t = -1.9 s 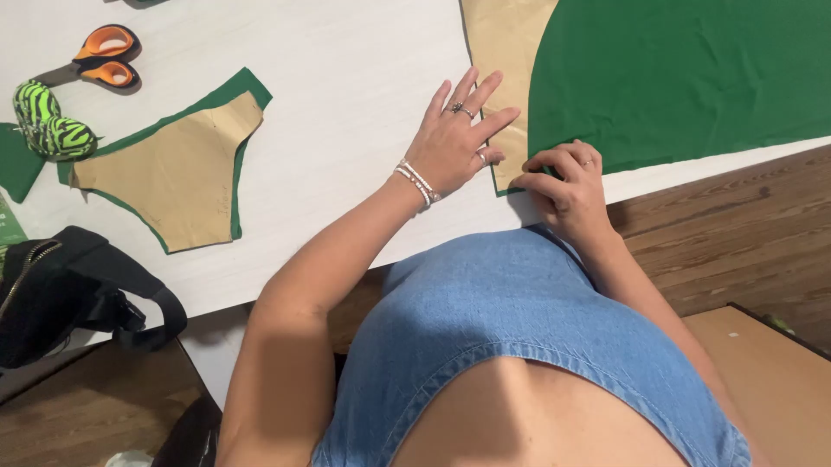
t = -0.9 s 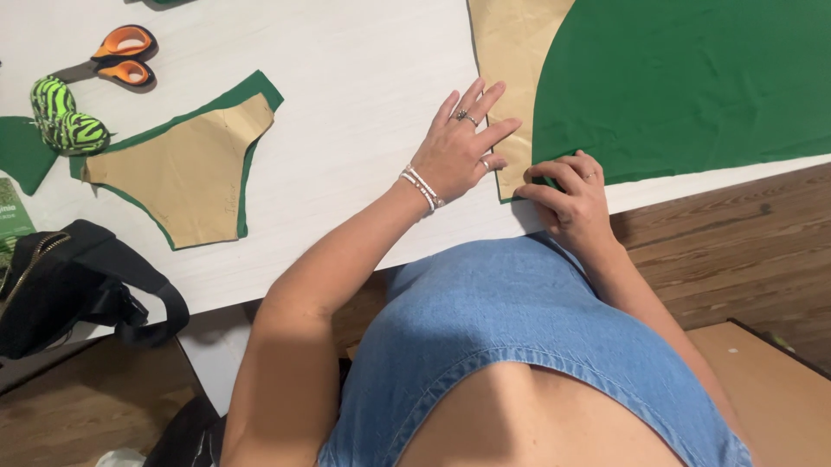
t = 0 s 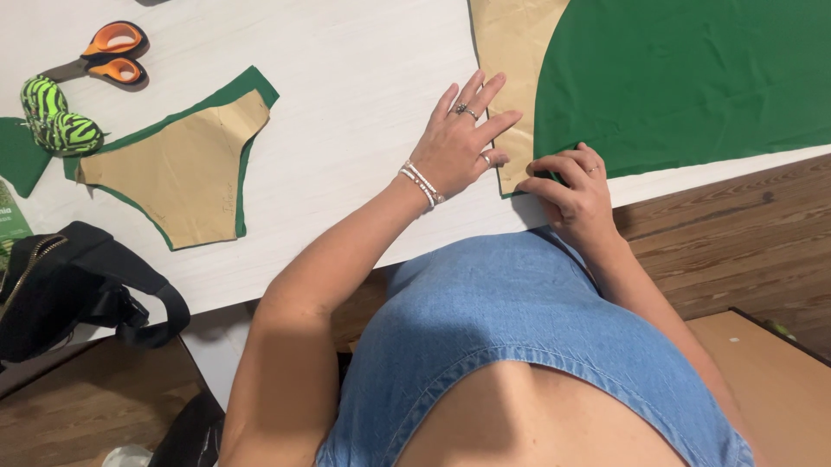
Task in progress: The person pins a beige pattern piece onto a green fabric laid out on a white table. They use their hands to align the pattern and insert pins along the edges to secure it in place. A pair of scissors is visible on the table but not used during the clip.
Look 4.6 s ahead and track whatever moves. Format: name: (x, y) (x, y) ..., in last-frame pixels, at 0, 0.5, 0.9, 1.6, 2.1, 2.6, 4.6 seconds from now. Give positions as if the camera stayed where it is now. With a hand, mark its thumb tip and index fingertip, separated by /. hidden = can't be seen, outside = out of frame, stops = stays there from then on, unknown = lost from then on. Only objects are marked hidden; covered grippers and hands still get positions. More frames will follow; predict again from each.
beige paper pattern piece (half shape): (513, 54) (514, 53) (513, 54) (514, 48) (531, 18) (531, 20) (518, 21)
left hand: (506, 157)/(516, 116) (507, 161)/(515, 117) (508, 164)/(515, 117) (511, 159)/(510, 112) (499, 92)/(506, 29) (497, 86)/(504, 40) (515, 173)/(523, 73)
right hand: (535, 179)/(523, 183) (536, 177)/(523, 182) (536, 178)/(522, 183) (533, 182)/(512, 177) (522, 179)/(508, 177) (514, 187)/(505, 178) unknown

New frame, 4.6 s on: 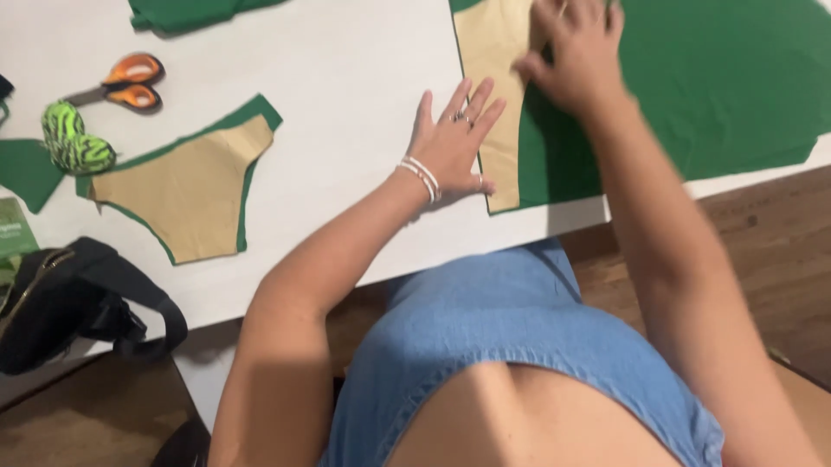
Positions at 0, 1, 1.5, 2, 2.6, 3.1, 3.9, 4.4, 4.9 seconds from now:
beige paper pattern piece (half shape): (496, 54) (502, 60) (495, 60) (497, 64) (497, 64) (511, 41) (495, 34) (504, 27) (505, 19)
left hand: (498, 190)/(503, 100) (494, 185)/(500, 99) (496, 185)/(493, 94) (494, 181)/(491, 91) (493, 185)/(489, 89) (491, 109)/(487, 42) (490, 141)/(491, 48) (490, 148)/(493, 47) (484, 148)/(497, 45)

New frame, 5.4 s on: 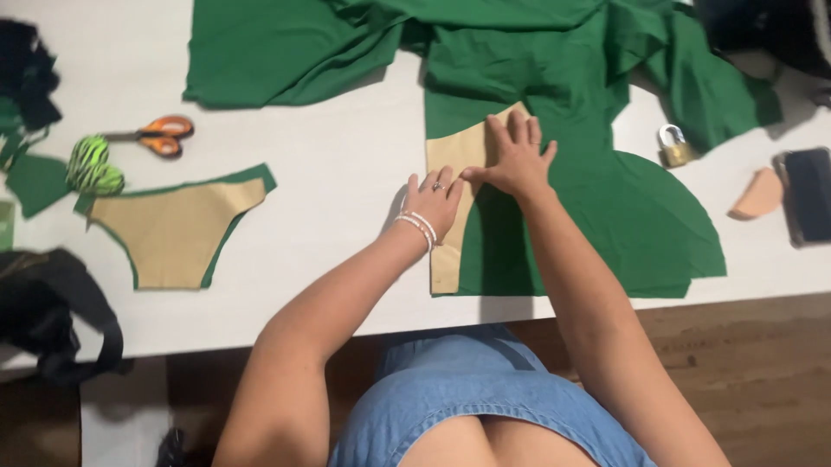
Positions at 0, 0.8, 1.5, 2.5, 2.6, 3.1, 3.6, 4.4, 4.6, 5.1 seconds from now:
beige paper pattern piece (half shape): (460, 156) (455, 175) (460, 177) (452, 163) (454, 162) (453, 165) (453, 161) (460, 170) stops
left hand: (448, 226)/(461, 178) (434, 262)/(451, 185) (439, 260)/(460, 189) (435, 262)/(454, 185) (434, 262)/(453, 184) (435, 260)/(452, 181) stops
right hand: (463, 177)/(489, 117) (434, 281)/(444, 253) (437, 285)/(440, 273) (465, 175)/(471, 142) (471, 164)/(481, 130) (467, 159)/(490, 120) (473, 166)/(483, 135) (444, 278)/(442, 246) (456, 256)/(457, 235) (457, 277)/(465, 271)

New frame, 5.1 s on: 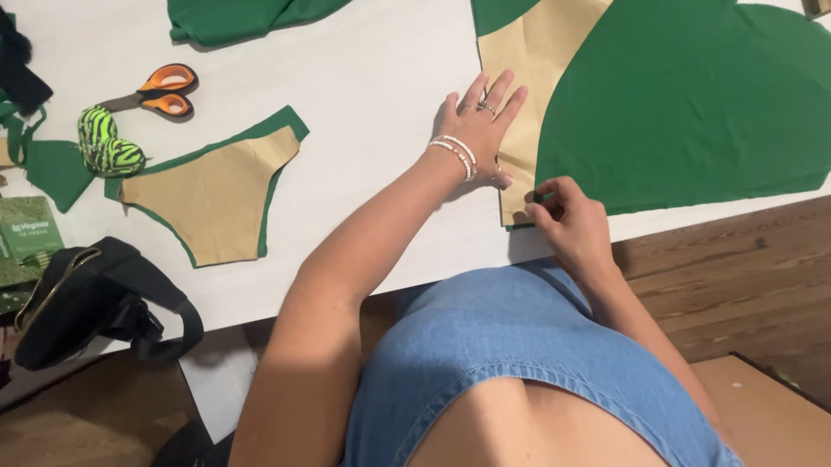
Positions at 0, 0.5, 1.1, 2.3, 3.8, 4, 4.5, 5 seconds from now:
beige paper pattern piece (half shape): (527, 71) (529, 71) (529, 69) (514, 59) (517, 58) (510, 67) (514, 52) (526, 65)
left hand: (509, 187)/(523, 88) (509, 188)/(523, 86) (511, 185)/(523, 87) (504, 192)/(519, 90) (504, 188)/(517, 92) (501, 185)/(502, 116) (432, 159)/(406, 121) (498, 187)/(518, 91)
right hand: (533, 207)/(540, 197) (528, 213)/(530, 203) (529, 214)/(522, 204) (521, 76)/(545, 1) outside (512, 3)/outside (331, 149)/(315, 142) (682, 95)/(686, 83)

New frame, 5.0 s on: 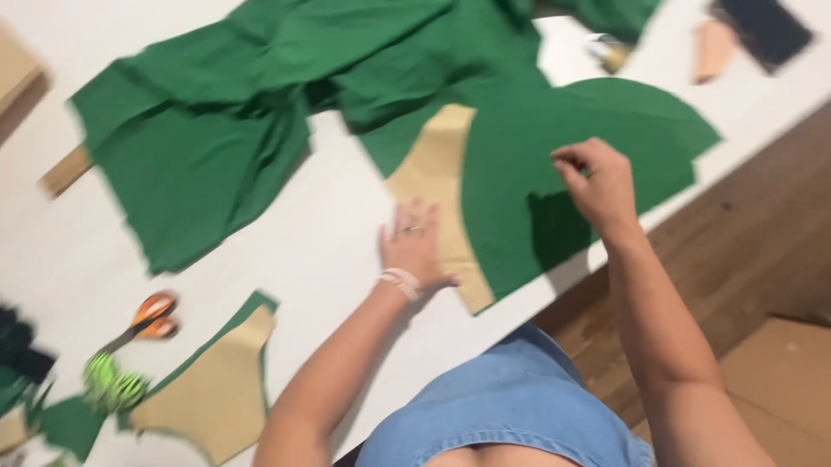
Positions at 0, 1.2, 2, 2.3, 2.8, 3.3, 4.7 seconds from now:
beige paper pattern piece (half shape): (432, 188) (425, 184) (421, 181) (421, 182) (423, 181) (434, 181) (415, 177)
left hand: (455, 285)/(436, 207) (466, 276)/(428, 199) (87, 394)/(79, 392) (100, 382)/(101, 382) (80, 317)/(84, 319) (433, 162)/(432, 159) (455, 130)/(451, 122)
right hand: (555, 165)/(552, 157) (461, 230)/(440, 202) (459, 230)/(433, 195) (460, 229)/(430, 195) (459, 231)/(429, 201) (460, 245)/(436, 205) (465, 125)/(465, 127)

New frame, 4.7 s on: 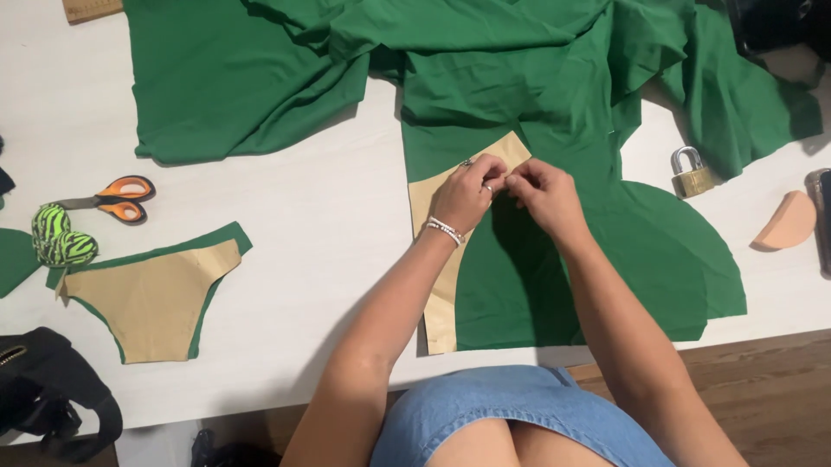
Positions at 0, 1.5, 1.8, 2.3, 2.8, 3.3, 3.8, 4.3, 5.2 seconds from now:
large green fabric: (552, 110) (540, 104) (540, 101) (539, 101) (542, 103) (536, 101) (536, 106) (541, 109) (547, 97)
red-headed sewing pin: (508, 175) (519, 144) hidden hidden hidden (512, 157) hidden hidden hidden
left hand: (501, 178)/(502, 169) (499, 179)/(513, 170) (499, 180)/(504, 181) (506, 179)/(502, 176) (505, 179)/(500, 176) (504, 181)/(514, 165) (506, 184)/(522, 159) (509, 187)/(510, 170) (501, 185)/(505, 169)
right hand: (513, 179)/(512, 180) (526, 149)/(526, 146) (520, 152)/(521, 151) (517, 158)/(518, 152) (509, 162)/(513, 152) (535, 141)/(548, 127) (529, 143)/(547, 138) (511, 160)/(523, 152) (518, 156)/(519, 152)

